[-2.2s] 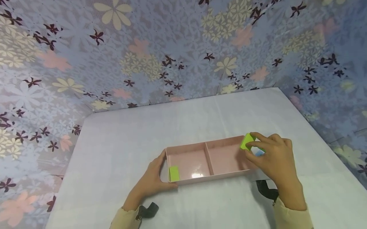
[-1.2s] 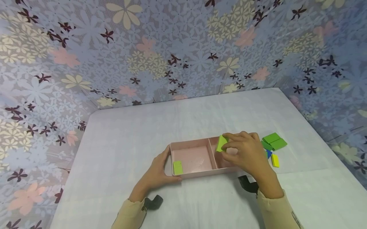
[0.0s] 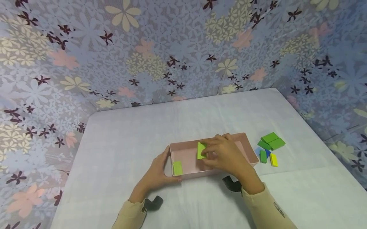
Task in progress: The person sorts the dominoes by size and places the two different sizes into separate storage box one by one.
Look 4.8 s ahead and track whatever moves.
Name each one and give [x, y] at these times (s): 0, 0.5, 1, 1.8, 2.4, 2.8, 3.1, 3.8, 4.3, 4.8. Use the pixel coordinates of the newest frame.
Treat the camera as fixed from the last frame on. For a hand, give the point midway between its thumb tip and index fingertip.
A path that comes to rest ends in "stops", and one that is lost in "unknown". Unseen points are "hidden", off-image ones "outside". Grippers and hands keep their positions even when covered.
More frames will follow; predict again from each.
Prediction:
lime green large domino: [201, 151] [196, 153] [191, 158] [189, 163] [188, 164] [187, 164] [187, 166] stops
right hand: [207, 157] [201, 160] [197, 167] [194, 169] [193, 170] [193, 170] [192, 170] [191, 171] [190, 170] [188, 170]

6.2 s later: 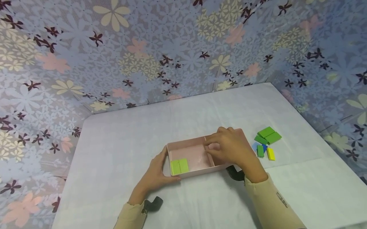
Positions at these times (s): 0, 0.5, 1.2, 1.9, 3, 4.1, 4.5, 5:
right hand: [209, 147] [215, 145] [229, 141] [243, 139] [261, 137] [271, 136] [272, 138] [272, 139]

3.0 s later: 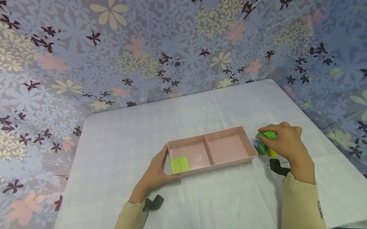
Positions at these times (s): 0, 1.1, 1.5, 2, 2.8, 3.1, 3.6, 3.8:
right hand: [262, 135] [273, 134] [273, 135] stops

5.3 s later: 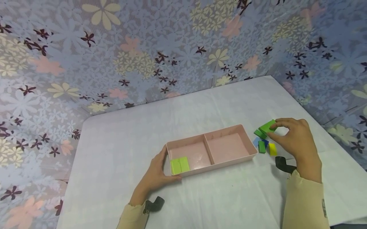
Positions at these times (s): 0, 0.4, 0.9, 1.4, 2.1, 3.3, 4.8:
green large domino: [268, 127] [262, 125] [241, 126] [225, 133] [210, 140] [196, 153] [191, 160]
right hand: [274, 131] [266, 132] [247, 134] [234, 142] [220, 148] [208, 160] [203, 164]

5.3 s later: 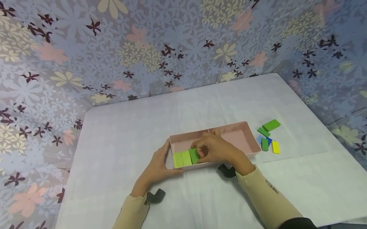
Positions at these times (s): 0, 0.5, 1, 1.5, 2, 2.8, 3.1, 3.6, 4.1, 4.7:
green large domino: [271, 125] [271, 125] [271, 125] [271, 125] [271, 125] [271, 125] [271, 125] [270, 126] [269, 127] [261, 117]
right hand: [206, 160] [205, 162] [204, 156] [268, 130] [275, 127] [269, 131] [269, 130] [271, 130] [272, 130] [266, 126]

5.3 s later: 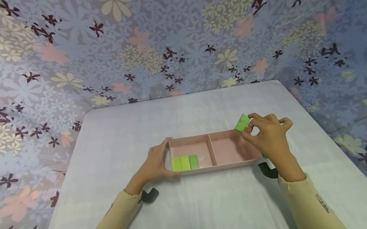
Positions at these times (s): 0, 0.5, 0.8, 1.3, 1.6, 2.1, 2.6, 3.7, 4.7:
lime green large domino: [186, 163] [186, 155] stops
green large domino: [194, 162] [195, 154] stops
green large domino: [243, 123] [218, 131] [204, 140] [204, 146] [204, 149] [204, 151] stops
pink two-compartment storage box: [213, 151] [214, 144] stops
left hand: [182, 155] [183, 149] stops
right hand: [251, 132] [231, 140] [219, 147] [217, 151] [217, 151] [217, 151] [216, 152] [214, 152] [245, 143]

